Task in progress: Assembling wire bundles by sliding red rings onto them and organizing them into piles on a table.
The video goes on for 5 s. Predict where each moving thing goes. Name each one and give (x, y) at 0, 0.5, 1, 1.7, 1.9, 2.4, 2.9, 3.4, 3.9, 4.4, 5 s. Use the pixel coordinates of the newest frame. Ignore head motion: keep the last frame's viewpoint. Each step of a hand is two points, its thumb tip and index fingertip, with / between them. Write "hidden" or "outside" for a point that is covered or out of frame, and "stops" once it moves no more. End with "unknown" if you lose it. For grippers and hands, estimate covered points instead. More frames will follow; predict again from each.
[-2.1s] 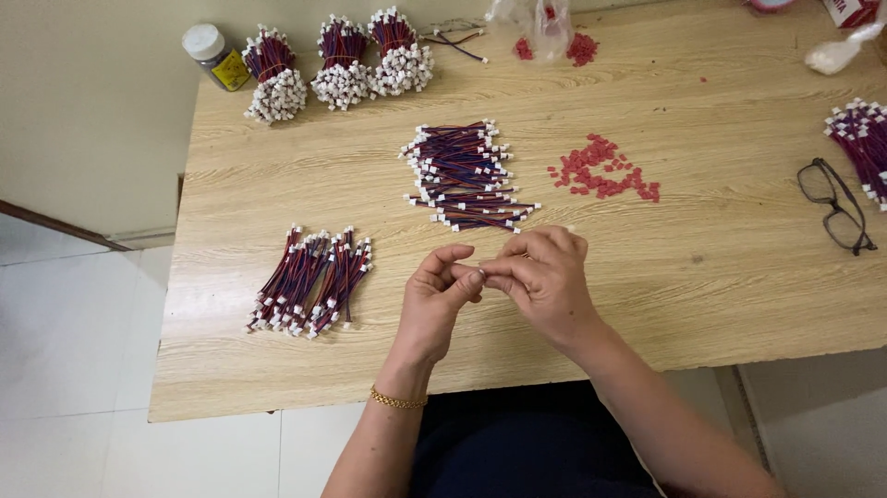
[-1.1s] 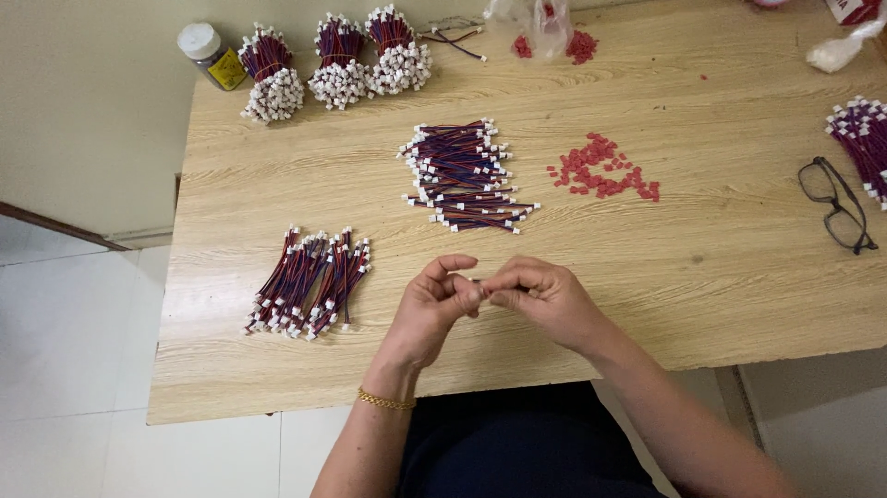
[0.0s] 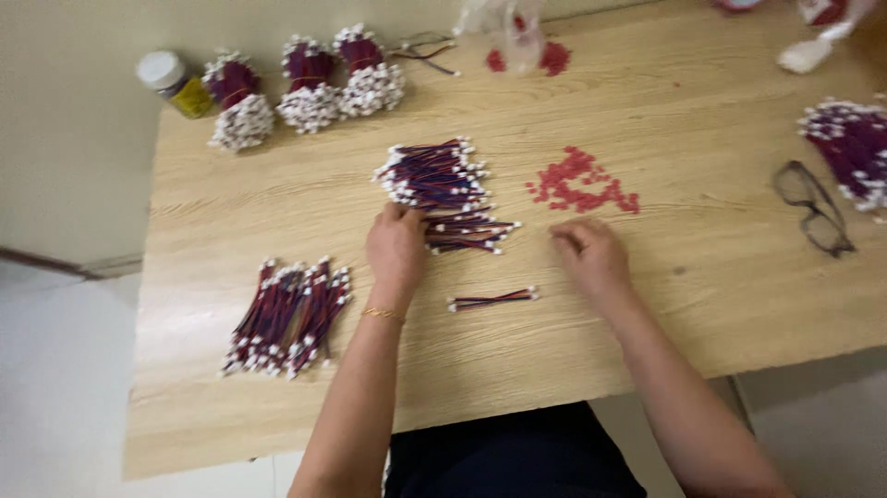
red-blue wire with white connectors: hidden (460, 222) (471, 251) (490, 261) (498, 260) (508, 267) (501, 295) (499, 296) (488, 303) stops
left hand: (425, 224)/(423, 218) (423, 224)/(422, 220) (441, 270)/(437, 262) (448, 281)/(448, 270) (454, 281)/(454, 270) (460, 290)/(459, 278) (464, 301)/(455, 275) (463, 299)/(456, 276) (453, 302)/(443, 276) (471, 327)/(467, 296) (402, 203)/(407, 191)
right hand: (558, 237)/(554, 232) (611, 227)/(588, 215) (619, 257)/(620, 246) (584, 226)/(588, 224) (542, 261)/(538, 247) (475, 300)/(467, 290) (468, 310)/(466, 302) (469, 303)/(467, 293) (465, 312)/(455, 299) (467, 330)/(468, 324) (535, 254)/(528, 249)

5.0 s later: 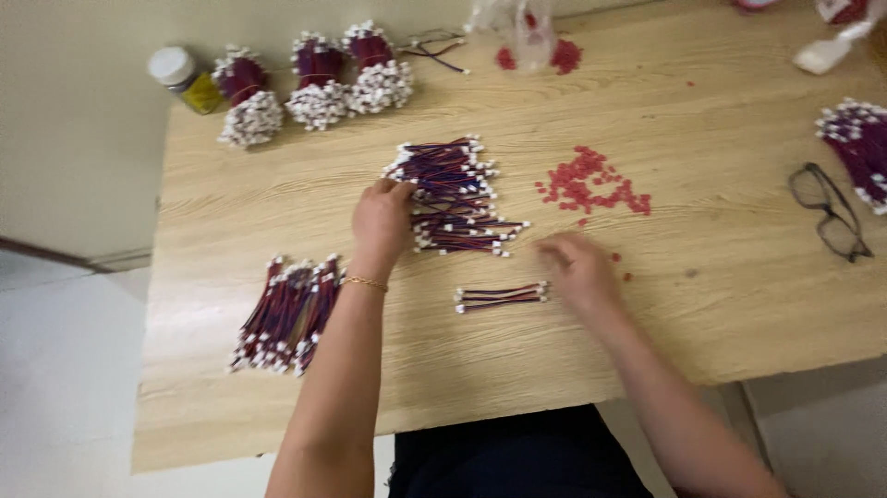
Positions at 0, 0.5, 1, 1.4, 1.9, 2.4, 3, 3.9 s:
red-blue wire with white connectors: hidden (443, 207) (471, 245) (515, 253) (512, 274) (500, 304) (500, 295) (500, 284)
left hand: (411, 201)/(415, 189) (406, 212)/(406, 209) (448, 277)/(438, 263) (457, 290)/(459, 272) (462, 297)/(463, 284) (465, 311)/(458, 295) (479, 334)/(472, 302) (415, 184)/(421, 181)
right hand: (544, 255)/(537, 250) (583, 229)/(582, 222) (533, 270)/(535, 259) (489, 298)/(485, 281) (478, 308)/(474, 299) (472, 322)/(466, 308) (478, 341)/(475, 329) (620, 249)/(617, 235)

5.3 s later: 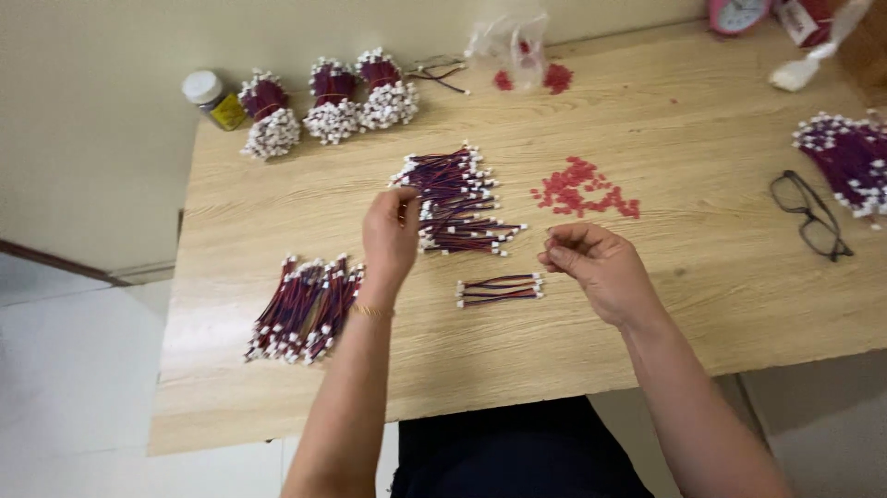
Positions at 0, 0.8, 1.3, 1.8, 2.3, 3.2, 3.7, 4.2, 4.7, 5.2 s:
red-blue wire with white connectors: (432, 202) (502, 288) (505, 294) (506, 316) (491, 289) (499, 305) hidden hidden hidden hidden
red-blue wire with white connectors: hidden hidden hidden hidden hidden (463, 238) (499, 257) (511, 263) (498, 286) (494, 290)
small red ring: (603, 251) (603, 251) (603, 251) (603, 251) (603, 251) (533, 261) (492, 267) (475, 277) hidden hidden
left hand: (417, 204)/(418, 196) (471, 287)/(463, 255) (474, 296)/(467, 263) (482, 337)/(484, 301) (409, 228)/(407, 212) (430, 255)/(425, 243) (452, 273)/(455, 261) (460, 280)/(454, 264) stops
right hand: (549, 253)/(552, 234) (476, 293)/(473, 280) (478, 299)/(470, 289) (476, 345)/(481, 333) (474, 280)/(467, 278) (603, 236)/(612, 234) (495, 273)/(489, 265) (475, 284)/(468, 271) (466, 292)/(461, 284) (463, 289)/(457, 279)

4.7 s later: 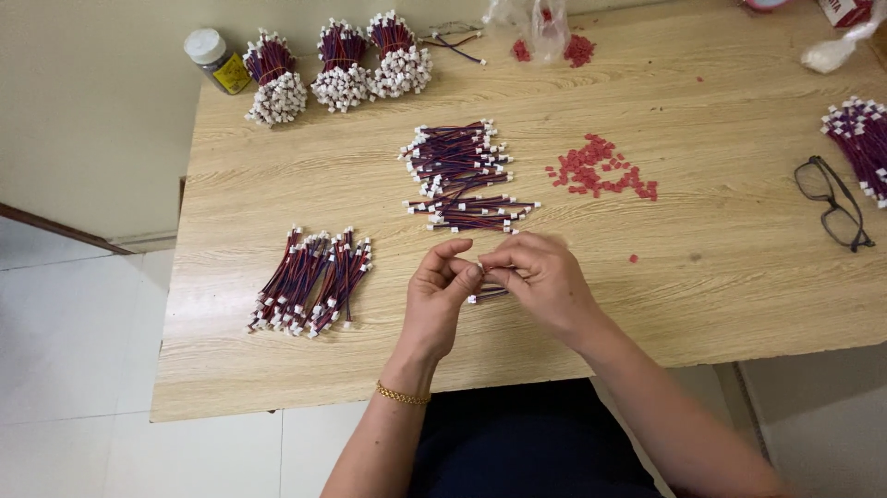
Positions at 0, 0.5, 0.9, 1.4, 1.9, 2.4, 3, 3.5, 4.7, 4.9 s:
red-blue wire with white connectors: (516, 267) (511, 270) (521, 287) (515, 264) stops
red-blue wire with white connectors: hidden hidden hidden hidden hidden hidden (479, 206) (485, 227) (512, 281) (523, 291)
small red ring: (633, 259) (633, 259) (633, 259) (633, 259) (635, 258) (601, 251) (540, 238) (509, 239) hidden hidden
left hand: (478, 268)/(468, 243) (474, 266)/(469, 243) (487, 300)/(481, 264) (428, 219)/(428, 205) (430, 211)/(430, 205) (430, 213)/(428, 202) (438, 216)/(431, 202) (445, 226)/(440, 216) (473, 275)/(468, 265) (475, 287)/(467, 272)
right hand: (483, 271)/(479, 264) (480, 269)/(475, 258) (488, 303)/(484, 297) (492, 266)/(480, 263) (635, 269)/(644, 254) (646, 246)/(647, 245) (535, 252)/(538, 229) (506, 247)/(506, 227) (482, 283)/(475, 270) (488, 294)/(480, 283)

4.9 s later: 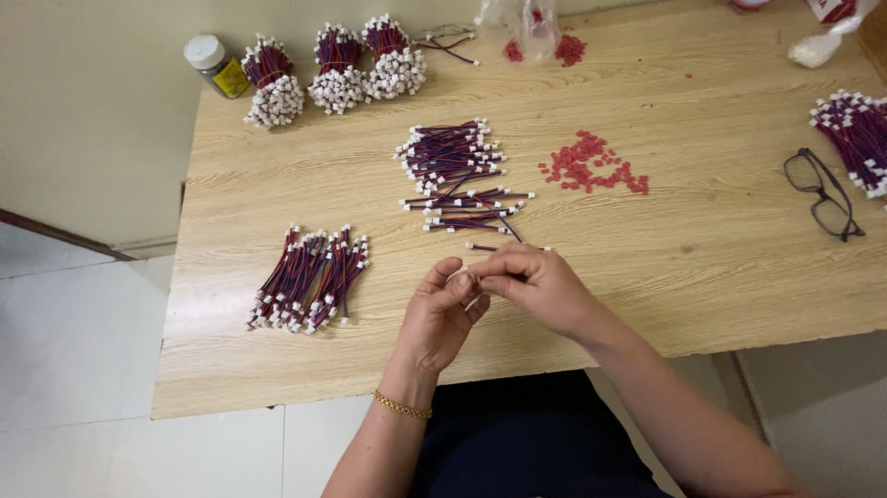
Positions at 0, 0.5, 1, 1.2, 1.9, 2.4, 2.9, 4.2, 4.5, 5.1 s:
red-blue wire with white connectors: hidden hidden hidden hidden (482, 223) (502, 241) (510, 251) (511, 252) (502, 277) (503, 289)
left hand: (466, 280)/(458, 265) (475, 302)/(473, 291) (446, 208)/(452, 199) (471, 203)/(480, 193) (465, 219)/(465, 209) (453, 248)/(458, 238) (457, 259)/(460, 249) (467, 270)/(459, 249) (466, 275)/(458, 252) (470, 288)/(464, 262)
right hand: (478, 284)/(469, 273) (472, 304)/(473, 300) (477, 260)/(473, 257) (485, 272)/(479, 273) (619, 187)/(600, 167) (622, 220)/(614, 213) (558, 232)/(565, 220) (471, 272)/(471, 264) (474, 274)/(466, 268) (473, 296)/(469, 282)

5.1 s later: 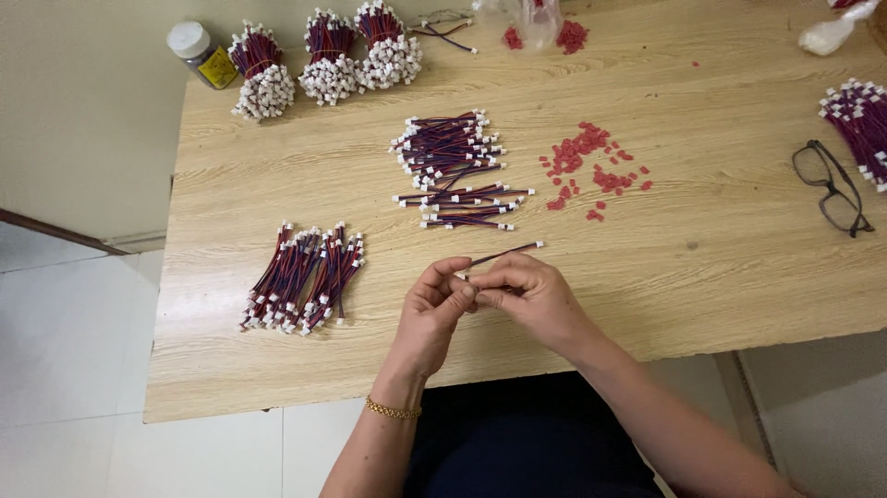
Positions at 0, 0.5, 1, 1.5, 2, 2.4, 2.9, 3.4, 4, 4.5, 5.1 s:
red-blue wire with white connectors: (467, 223) (467, 223) (469, 223) (441, 198) (483, 209) (514, 241) (528, 235) (530, 242) (519, 279) (518, 282) (516, 260)
left hand: (472, 289)/(466, 262) (481, 303)/(478, 268) (434, 231)/(433, 221) (406, 231)/(414, 220) (452, 251)/(455, 242) (471, 258)/(477, 247) (476, 265)/(468, 245) (481, 273)/(468, 244) (481, 280)/(472, 247) (488, 294)/(481, 254) (474, 274)/(482, 262)
right hand: (475, 298)/(471, 283) (473, 307)/(475, 300) (513, 253)/(498, 243) (621, 230)/(608, 220) (594, 235)/(600, 229) (549, 250)/(541, 234) (490, 272)/(489, 260) (484, 271)/(489, 265) (486, 287)/(482, 274) (484, 298)/(484, 288) (484, 278)/(482, 269)

